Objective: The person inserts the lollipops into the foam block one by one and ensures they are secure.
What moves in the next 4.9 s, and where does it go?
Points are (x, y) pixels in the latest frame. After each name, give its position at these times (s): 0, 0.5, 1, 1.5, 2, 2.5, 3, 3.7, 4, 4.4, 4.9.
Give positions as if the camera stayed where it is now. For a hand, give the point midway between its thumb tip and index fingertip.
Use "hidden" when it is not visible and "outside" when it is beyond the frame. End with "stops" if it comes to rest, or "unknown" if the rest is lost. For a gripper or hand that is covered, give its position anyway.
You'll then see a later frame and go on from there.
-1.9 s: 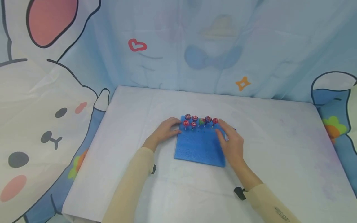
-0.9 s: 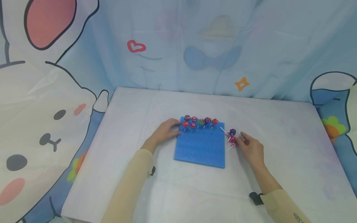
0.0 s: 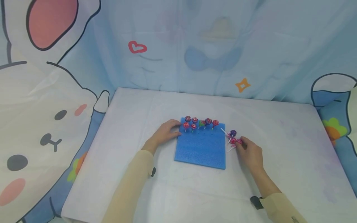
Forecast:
red-pink wrapped lollipop: (239, 142) (240, 141) (245, 136) (240, 129) (229, 127) (222, 127) (219, 128) (215, 130) stops
right hand: (248, 139) (249, 137) (254, 132) (248, 127) (236, 126) (230, 126) (227, 126) (224, 128) (222, 128) (222, 128) (227, 128)

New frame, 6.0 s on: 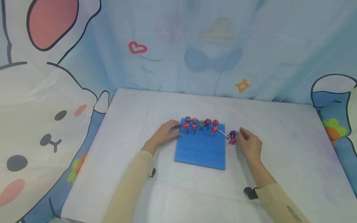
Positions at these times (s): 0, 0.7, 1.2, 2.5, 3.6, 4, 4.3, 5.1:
purple wrapped lollipop: (233, 134) (233, 134) (232, 134) (232, 133) (236, 126) (235, 119) (229, 118) (215, 118)
right hand: (248, 129) (243, 131) (242, 132) (242, 131) (245, 124) (243, 119) (238, 117) (223, 118)

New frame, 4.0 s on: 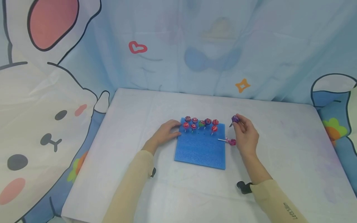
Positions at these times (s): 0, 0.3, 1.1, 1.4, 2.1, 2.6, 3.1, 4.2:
purple wrapped lollipop: (235, 119) (229, 117) (215, 117) (207, 120) (203, 126) stops
right hand: (243, 118) (238, 117) (223, 117) (217, 120) (211, 126) stops

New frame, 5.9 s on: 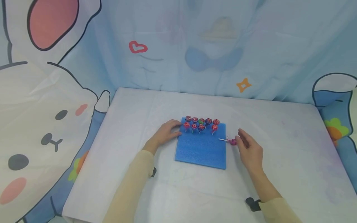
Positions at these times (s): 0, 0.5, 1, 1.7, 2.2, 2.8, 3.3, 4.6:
pink wrapped lollipop: (234, 142) (234, 142) (234, 142) (234, 141) (230, 134) (230, 134) (231, 131) (234, 125)
right hand: (246, 133) (249, 138) (243, 140) (243, 139) (244, 137) (245, 134) (241, 130) (242, 124)

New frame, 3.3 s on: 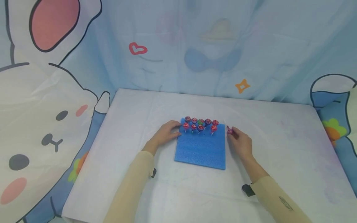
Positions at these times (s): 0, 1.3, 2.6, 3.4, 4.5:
pink wrapped lollipop: (230, 131) (233, 126) (221, 120) (211, 124) (206, 128)
right hand: (240, 130) (241, 125) (229, 120) (220, 127) (214, 131)

